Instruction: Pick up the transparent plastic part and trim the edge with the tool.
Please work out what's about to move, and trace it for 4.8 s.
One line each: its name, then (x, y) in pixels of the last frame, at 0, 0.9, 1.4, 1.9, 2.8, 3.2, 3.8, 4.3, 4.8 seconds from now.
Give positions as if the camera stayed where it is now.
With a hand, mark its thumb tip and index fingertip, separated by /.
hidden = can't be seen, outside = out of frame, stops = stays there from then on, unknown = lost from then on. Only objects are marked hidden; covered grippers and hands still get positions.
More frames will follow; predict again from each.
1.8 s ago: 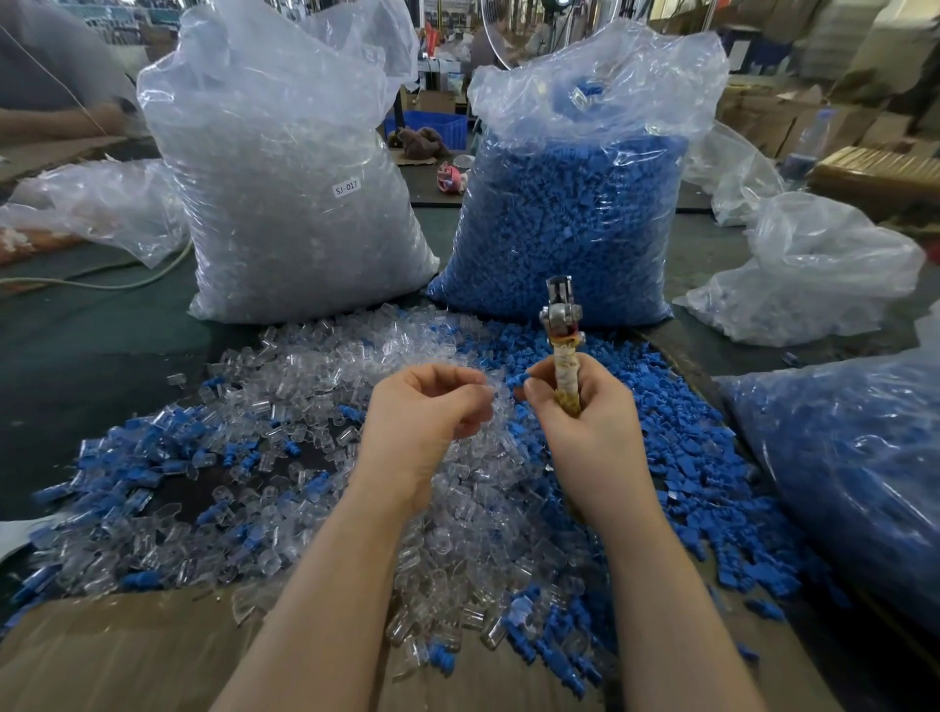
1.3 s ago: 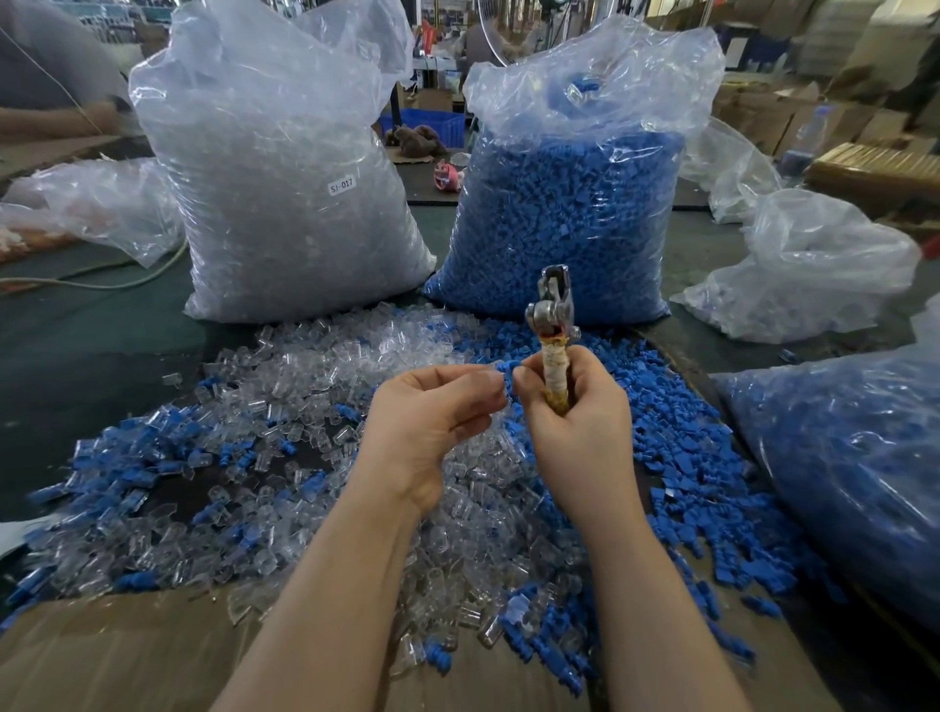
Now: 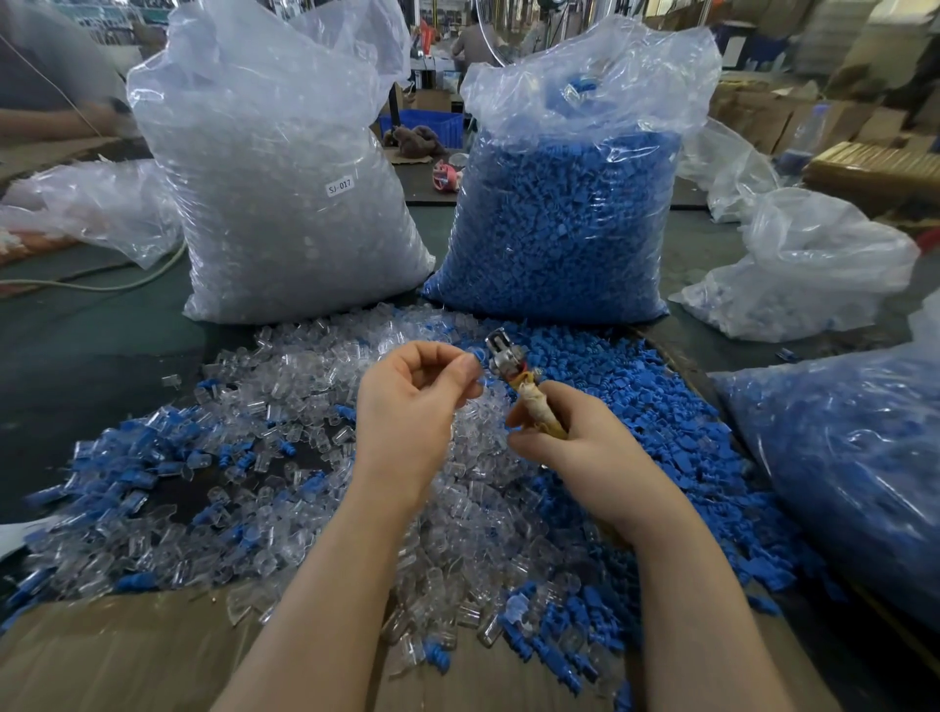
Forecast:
metal pliers with taped handle: (529, 391) (513, 401) (565, 390) (547, 412) (544, 409) (546, 398) (568, 357) (562, 354) (539, 361)
right hand: (506, 438)/(507, 427) (514, 447)/(509, 444) (564, 419)/(571, 437) (550, 438)/(568, 441) (552, 431)/(574, 435) (545, 430)/(560, 437) (535, 381)/(536, 386) (524, 385)/(516, 379) (505, 389)/(513, 395)

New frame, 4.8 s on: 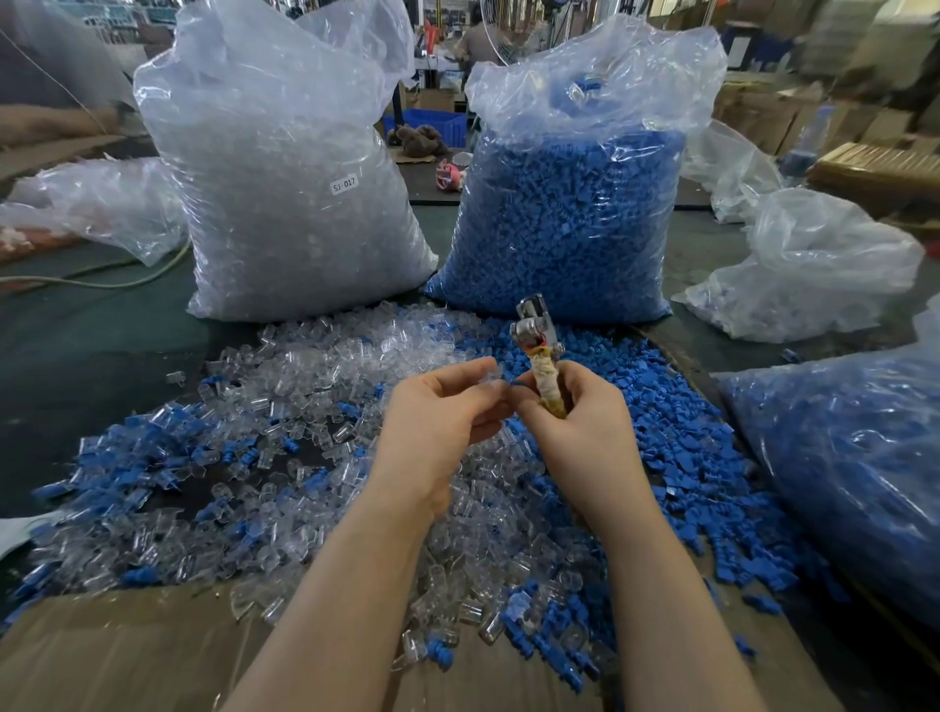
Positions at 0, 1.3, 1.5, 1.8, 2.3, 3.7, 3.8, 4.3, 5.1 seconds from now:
metal pliers with taped handle: (542, 360) (551, 353) (547, 356) (541, 385) (531, 399) (554, 411) (550, 411) (538, 425) (568, 355)
small blue plastic part: (508, 379) (517, 370) (511, 370) (495, 359) (491, 359) hidden hidden hidden hidden
left hand: (498, 383)/(499, 363) (515, 380)/(513, 364) (513, 377)/(507, 367) (490, 370)/(489, 358) (485, 372)/(484, 359) (177, 365)/(192, 367) (243, 340)/(253, 346) (394, 431)/(420, 400) (485, 374)/(479, 378)
right hand: (507, 388)/(515, 393) (518, 379)/(523, 384) (518, 387)/(515, 387) (521, 425)/(517, 413) (523, 443)/(511, 436) (563, 437)/(576, 444) (559, 439)/(576, 444) (549, 449)/(560, 447) (524, 379)/(530, 384)

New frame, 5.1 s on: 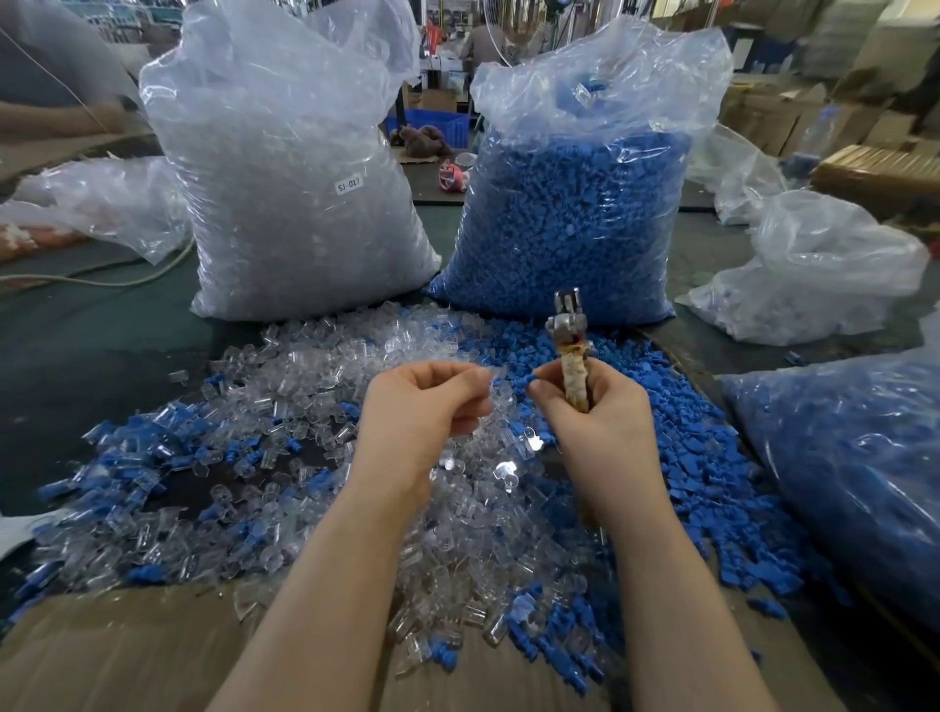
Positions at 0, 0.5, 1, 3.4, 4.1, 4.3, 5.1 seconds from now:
metal pliers with taped handle: (573, 357) (569, 351) (558, 353) (561, 407) (554, 414) (557, 414) (573, 382)
left hand: (489, 375)/(484, 379) (513, 377)/(505, 375) (514, 378)/(510, 373) (273, 353)/(281, 347) (401, 427)/(387, 407) (393, 426)/(382, 414) (461, 416)/(451, 396)
right hand: (529, 380)/(535, 385) (523, 369)/(531, 376) (520, 375)/(523, 378) (571, 432)/(586, 439) (565, 445)/(580, 448) (565, 444)/(583, 445) (557, 406)/(568, 411)

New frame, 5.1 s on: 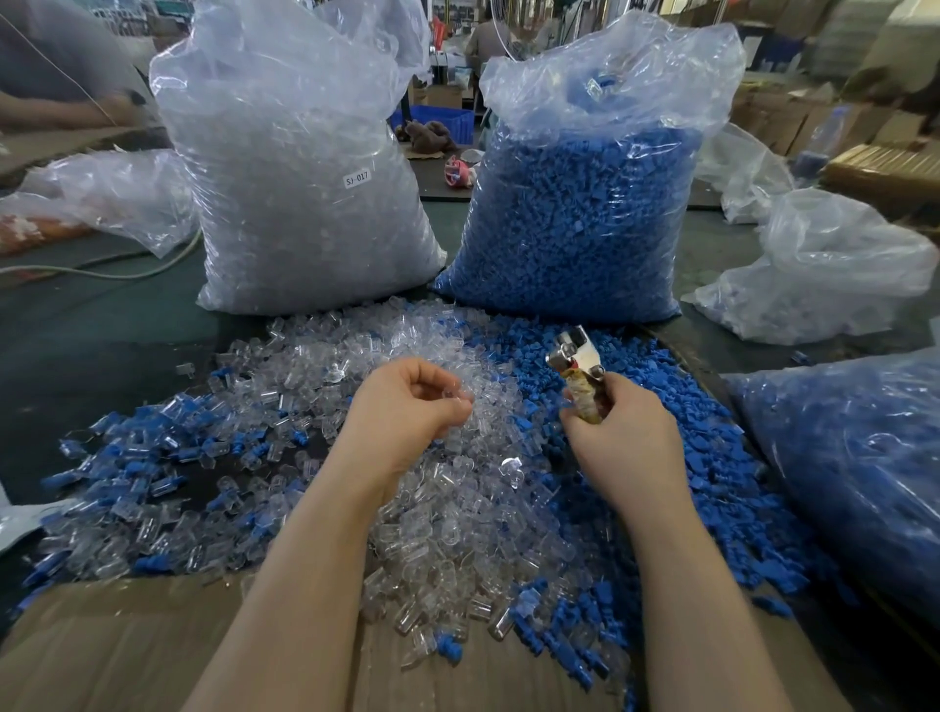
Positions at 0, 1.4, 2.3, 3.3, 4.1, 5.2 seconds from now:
metal pliers with taped handle: (580, 379) (578, 361) (575, 349) (557, 355) (557, 369) (533, 392)
transparent plastic part: (466, 396) (494, 374) (506, 366) (518, 382) (495, 360) (495, 360)
left hand: (467, 411)/(458, 391) (491, 382)/(491, 372) (502, 378)/(496, 374) (514, 386)/(514, 397) (494, 360)/(497, 381) (485, 355)/(494, 370)
right hand: (564, 402)/(574, 408) (539, 386)/(546, 386) (533, 372)/(541, 372) (526, 378)/(534, 378) (528, 407)/(523, 391) (525, 433)/(522, 427)

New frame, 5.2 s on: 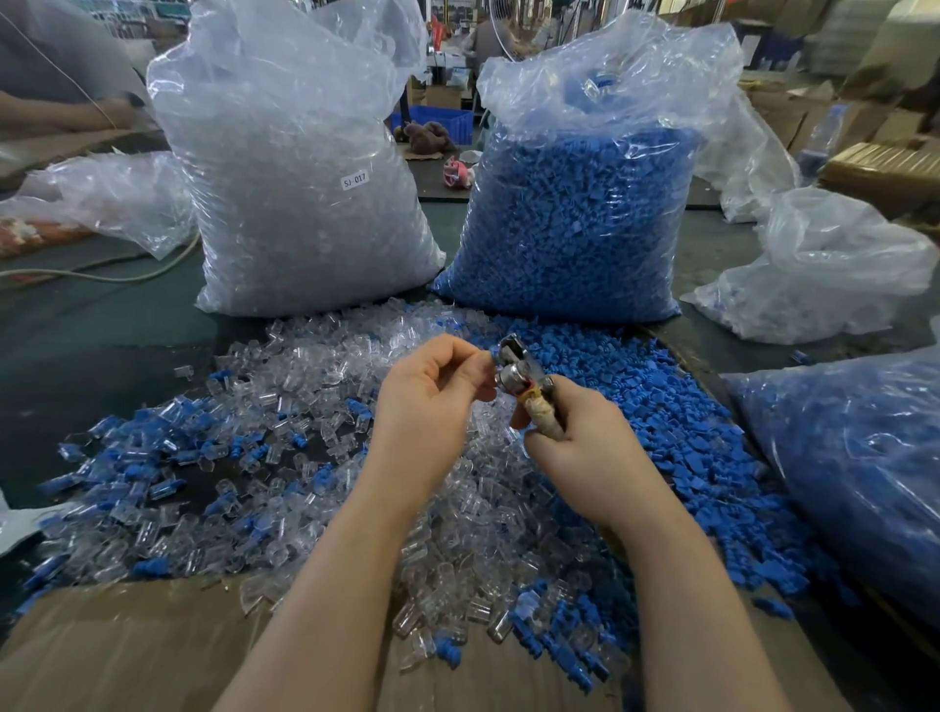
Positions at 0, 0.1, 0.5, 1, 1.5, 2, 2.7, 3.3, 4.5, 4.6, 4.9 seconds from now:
metal pliers with taped handle: (532, 393) (532, 393) (583, 390) (560, 408) (562, 404) (579, 367) (580, 363) (579, 355) (571, 354) (567, 354) (562, 361)
transparent plastic part: hidden hidden hidden hidden hidden (436, 371) (496, 375) (493, 365) (521, 361) (518, 363) (503, 361)
small blue plastic part: hidden hidden hidden hidden hidden hidden hidden hidden (532, 360) (527, 361) (509, 358)
left hand: (483, 357)/(493, 372) (458, 348)/(470, 363) unknown
right hand: (524, 434)/(520, 428) (526, 428)/(526, 425) (578, 414)/(590, 427) (570, 432)/(584, 442) (571, 430)/(583, 439) (547, 388)/(557, 399) (544, 378)/(552, 386) (537, 373)/(544, 378) (536, 370)/(540, 379) (529, 371)/(535, 379) (527, 385)/(525, 381)

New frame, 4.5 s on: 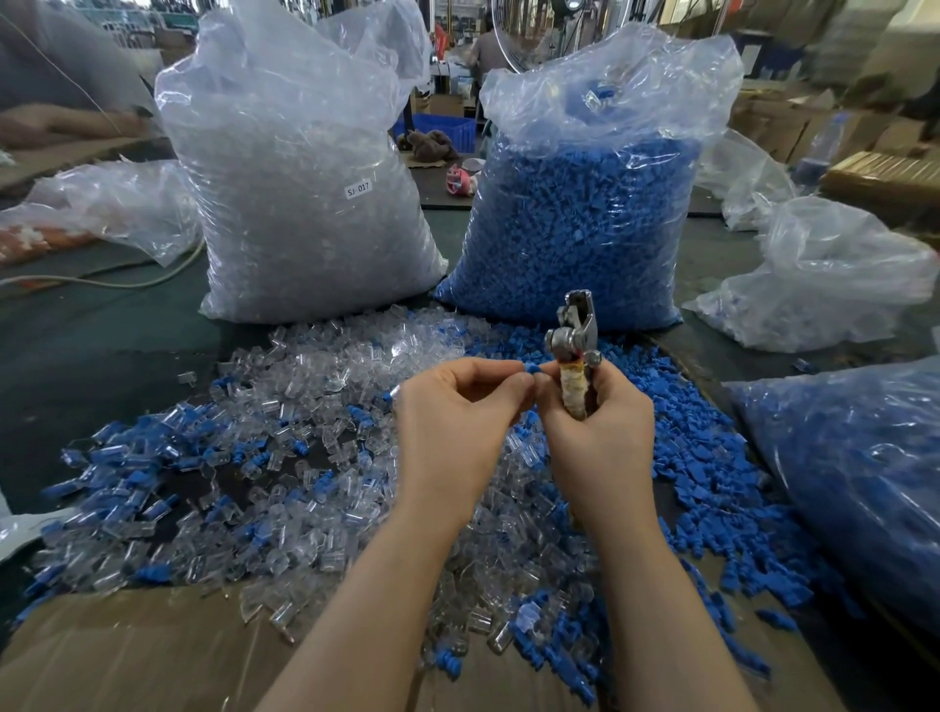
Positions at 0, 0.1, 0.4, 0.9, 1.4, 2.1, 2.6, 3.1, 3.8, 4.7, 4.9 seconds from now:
metal pliers with taped handle: (573, 363) (568, 362) (564, 369) (542, 401) (538, 402) (586, 396) (562, 417) (565, 424) (583, 386) (587, 377) (589, 375)
transparent plastic part: (523, 370) (520, 371) (505, 369) (497, 363) (497, 365) hidden hidden hidden hidden hidden hidden
small blue plastic part: (533, 368) (529, 370) (510, 366) (502, 358) (501, 361) hidden hidden hidden hidden hidden hidden
transparent plastic part: hidden hidden hidden hidden hidden hidden hidden hidden (454, 408) (487, 387) (508, 389)
left hand: (529, 377)/(526, 369) (525, 376)/(522, 368) (502, 373)/(501, 367) (494, 368)/(495, 361) (489, 372)/(494, 363) (191, 428)/(204, 387) (208, 364)/(224, 356) (440, 440)/(441, 397) (456, 407)/(451, 404) (476, 390)/(481, 383) (500, 389)/(491, 379)
right hand: (537, 378)/(542, 387) (531, 380)/(537, 387) (528, 393)/(526, 390) (520, 435)/(517, 424) (533, 445)/(518, 438) (579, 421)/(590, 435) (571, 437)/(582, 446) (570, 447)/(587, 446) (574, 414)/(585, 420) (548, 397)/(555, 396) (546, 398)/(555, 393)

